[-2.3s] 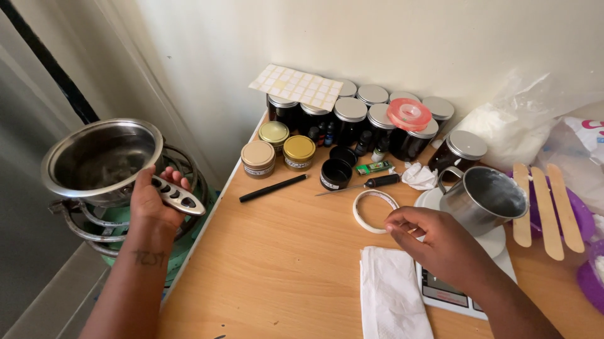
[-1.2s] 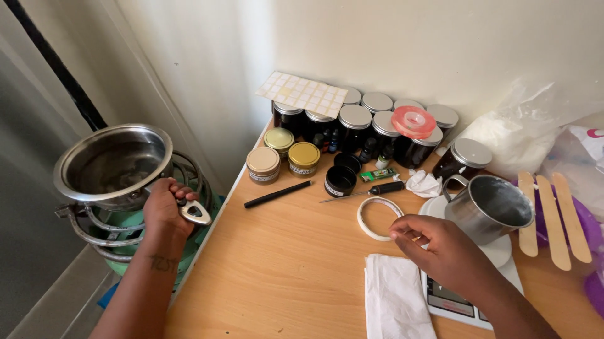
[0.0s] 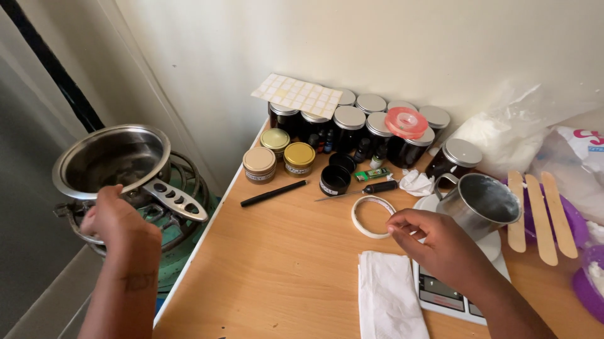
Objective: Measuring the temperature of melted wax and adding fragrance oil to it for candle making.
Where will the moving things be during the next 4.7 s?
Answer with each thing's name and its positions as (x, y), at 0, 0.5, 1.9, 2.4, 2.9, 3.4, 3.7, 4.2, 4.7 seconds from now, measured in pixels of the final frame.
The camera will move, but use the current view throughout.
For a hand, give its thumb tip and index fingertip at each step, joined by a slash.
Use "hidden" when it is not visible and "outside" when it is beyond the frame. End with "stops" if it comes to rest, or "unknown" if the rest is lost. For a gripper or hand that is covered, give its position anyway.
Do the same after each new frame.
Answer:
folded white paper towel: (390, 297) (390, 297) (298, 286) (269, 268) (237, 256) stops
steel mug: (479, 206) (479, 206) (479, 206) (479, 206) (479, 206) (470, 206) (457, 208) (365, 246) (367, 247)
left hand: (121, 195)/(101, 207) (331, 224)/(323, 206) (288, 329)/(326, 238) (300, 321)/(321, 233) (343, 250)/(340, 209) (331, 219)/(334, 218) (320, 209)/(324, 212) (320, 209)/(328, 208) (310, 202)/(317, 198)
right hand: (391, 229)/(388, 235) (417, 213)/(414, 202) (346, 285)/(368, 300) (349, 283)/(378, 302) (353, 283)/(373, 297) (465, 210)/(476, 170) (455, 223)/(453, 169) (362, 271)/(353, 208) (380, 164)/(386, 149)

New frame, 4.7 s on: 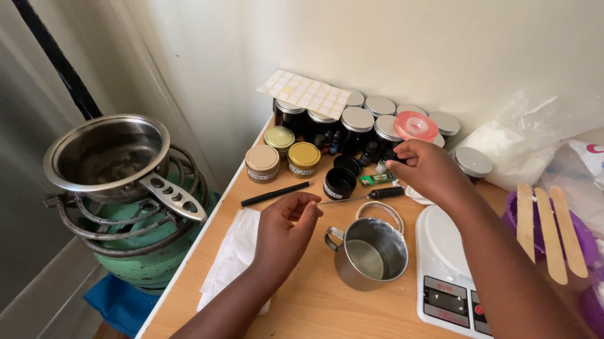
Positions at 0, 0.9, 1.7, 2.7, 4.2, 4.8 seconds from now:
small fragrance oil bottle with white and green label: (382, 165) (361, 180) (340, 211) (345, 218) (342, 221) (345, 224)
small black bottle cap: (387, 155) (379, 172) (359, 204) (370, 214) (404, 285) (387, 297)
left hand: (313, 205)/(320, 201) (342, 219)/(315, 174) (347, 228)/(332, 201) (349, 230)/(341, 211) stops
right hand: (386, 169)/(393, 154) (381, 162)/(384, 168) (365, 191)/(360, 201) (380, 226)/(381, 214) (407, 296)/(418, 283) (389, 310)/(397, 297)

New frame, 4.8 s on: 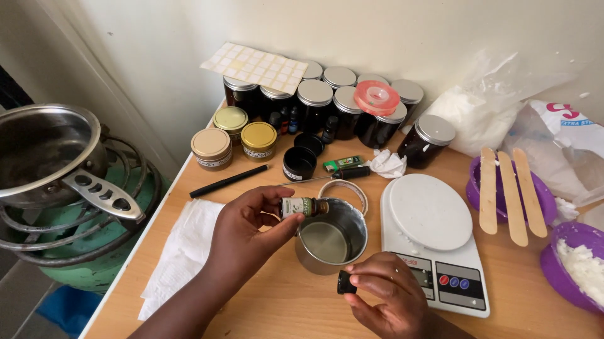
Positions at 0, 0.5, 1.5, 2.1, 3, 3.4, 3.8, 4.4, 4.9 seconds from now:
right hand: (347, 295)/(354, 281) (343, 297)/(349, 281) (340, 296)/(346, 279) (340, 296)/(344, 279) stops

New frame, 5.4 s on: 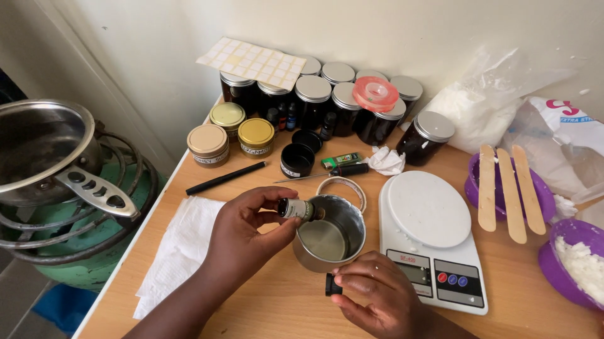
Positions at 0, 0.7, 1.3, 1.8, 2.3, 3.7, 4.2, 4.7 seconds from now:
small fragrance oil bottle with white and green label: (299, 209) (302, 211) (300, 213) (307, 214) (295, 202) (319, 161) (335, 143) (334, 145)
small black bottle cap: (332, 284) (332, 285) (332, 285) (357, 255) (319, 193) (341, 156) (344, 133) (349, 143)
left hand: (298, 221)/(296, 196) (300, 222)/(297, 198) (301, 223)/(299, 190) (300, 224)/(294, 201) (290, 213)/(286, 195) (297, 220)/(283, 172) (292, 215)/(291, 215) (291, 215)/(293, 220)
right hand: (334, 296)/(339, 282) (333, 297)/(339, 283) (333, 297)/(339, 282) (358, 268)/(364, 251) (334, 202)/(322, 185) (343, 147)/(356, 176) (335, 124)/(354, 135) (369, 252)/(355, 276)

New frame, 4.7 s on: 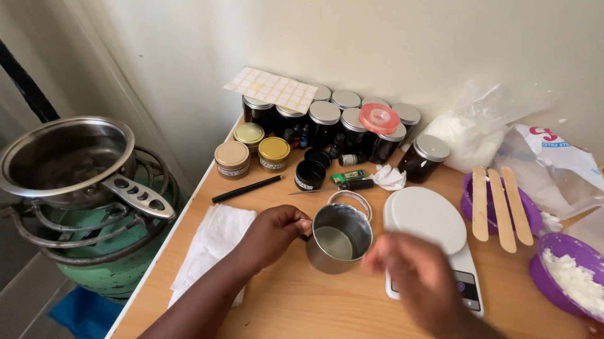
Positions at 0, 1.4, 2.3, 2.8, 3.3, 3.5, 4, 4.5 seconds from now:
steel mug: (339, 237) (342, 238) (334, 214) (327, 212) (332, 220) (333, 215) stops
small black bottle cap: (362, 158) (351, 149) stops
left hand: (307, 222)/(309, 227) (309, 222)/(306, 228) (297, 207)/(299, 212) (292, 203)/(295, 209) (296, 209)/(296, 218) (298, 208)/(301, 216) (299, 204)/(298, 213) (298, 204)/(299, 212)
right hand: (380, 248)/(367, 270) (346, 154)/(356, 157) (411, 237)/(394, 235) (366, 247)/(363, 244) (358, 254)/(360, 229) (352, 255)/(362, 221) (350, 245)/(359, 215) (350, 246)/(364, 216)

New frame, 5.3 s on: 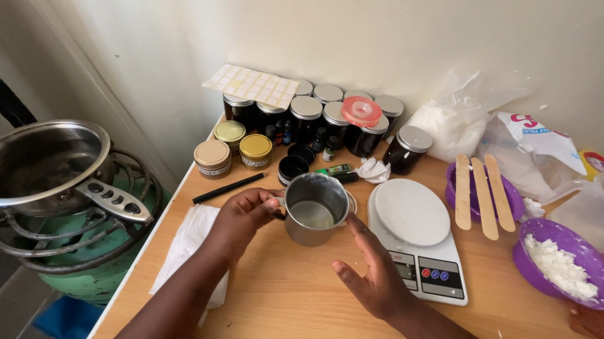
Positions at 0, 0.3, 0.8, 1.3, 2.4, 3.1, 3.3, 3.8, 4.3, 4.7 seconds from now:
steel mug: (314, 208) (319, 204) (320, 203) (313, 200) (308, 194) (309, 195) (305, 190) (284, 176) (253, 156) (260, 131)
left hand: (276, 201)/(275, 207) (281, 199)/(281, 206) (281, 197)/(283, 203) (272, 193)/(271, 197) (267, 191)/(268, 195) (271, 191)/(275, 191) (264, 187)/(267, 190) (244, 177)/(244, 183) (222, 151)/(219, 156) (237, 126)/(234, 130)
right hand: (337, 263)/(347, 213) (339, 257)/(350, 207) (345, 255)/(358, 205) (347, 253)/(355, 205) (348, 254)/(353, 207) (344, 255)/(347, 211) (343, 255)/(346, 212) (335, 240)/(331, 217) (333, 220)/(333, 218) (309, 188)/(316, 171)

